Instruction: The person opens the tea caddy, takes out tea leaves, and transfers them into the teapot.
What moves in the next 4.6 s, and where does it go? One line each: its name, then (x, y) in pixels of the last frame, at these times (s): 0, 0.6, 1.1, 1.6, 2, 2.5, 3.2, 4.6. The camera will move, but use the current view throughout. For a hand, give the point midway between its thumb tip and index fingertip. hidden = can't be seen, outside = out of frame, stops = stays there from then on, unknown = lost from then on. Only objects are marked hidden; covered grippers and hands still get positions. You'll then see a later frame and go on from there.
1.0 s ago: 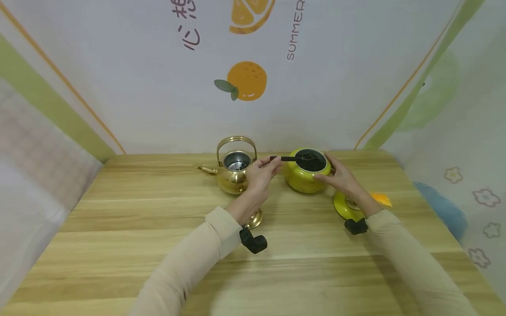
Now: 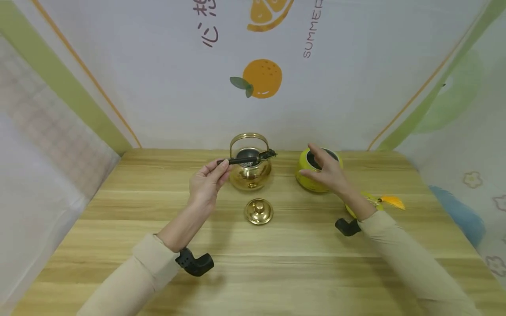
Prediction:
dark long-handled tea scoop: (247, 160) (226, 160) (232, 160) (234, 163) (232, 166) (219, 167) (186, 196) (188, 206)
scoopful of dark tea leaves: (268, 154) (246, 157) (249, 157) (250, 159) (250, 159) hidden hidden hidden
left hand: (223, 161) (204, 161) (214, 161) (226, 168) (225, 170) (194, 171) (167, 199) (171, 221)
right hand: (301, 159) (263, 160) (257, 162) unknown

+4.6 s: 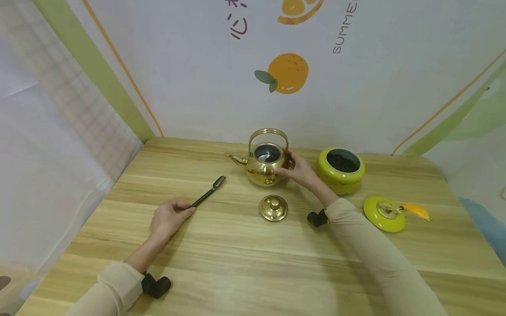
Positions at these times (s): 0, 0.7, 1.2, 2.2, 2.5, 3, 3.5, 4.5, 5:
gold teapot lid: (274, 207) (274, 207) (274, 207) (267, 198) (261, 171) (268, 155) stops
left hand: (188, 209) (205, 196) (265, 201) (262, 193) (253, 166) (259, 148) (263, 143) stops

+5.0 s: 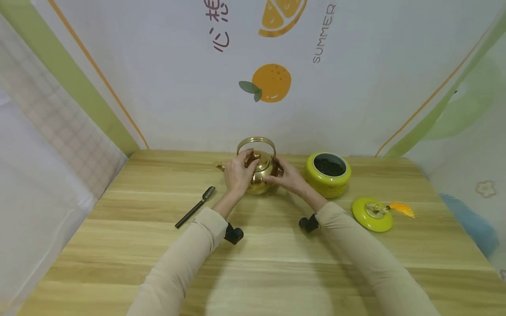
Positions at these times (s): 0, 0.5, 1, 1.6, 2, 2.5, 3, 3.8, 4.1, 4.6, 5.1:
yellow caddy lid with orange tassel: (372, 213) (372, 213) (372, 213) (372, 213) (374, 213) (373, 213) (374, 206) (339, 160) (332, 160) stops
left hand: (253, 154) (255, 163) (291, 170) (307, 169) (312, 167) stops
right hand: (265, 166) (279, 177) (347, 189) (374, 206) (375, 210) (375, 210) (379, 202) (343, 156) (335, 155) stops

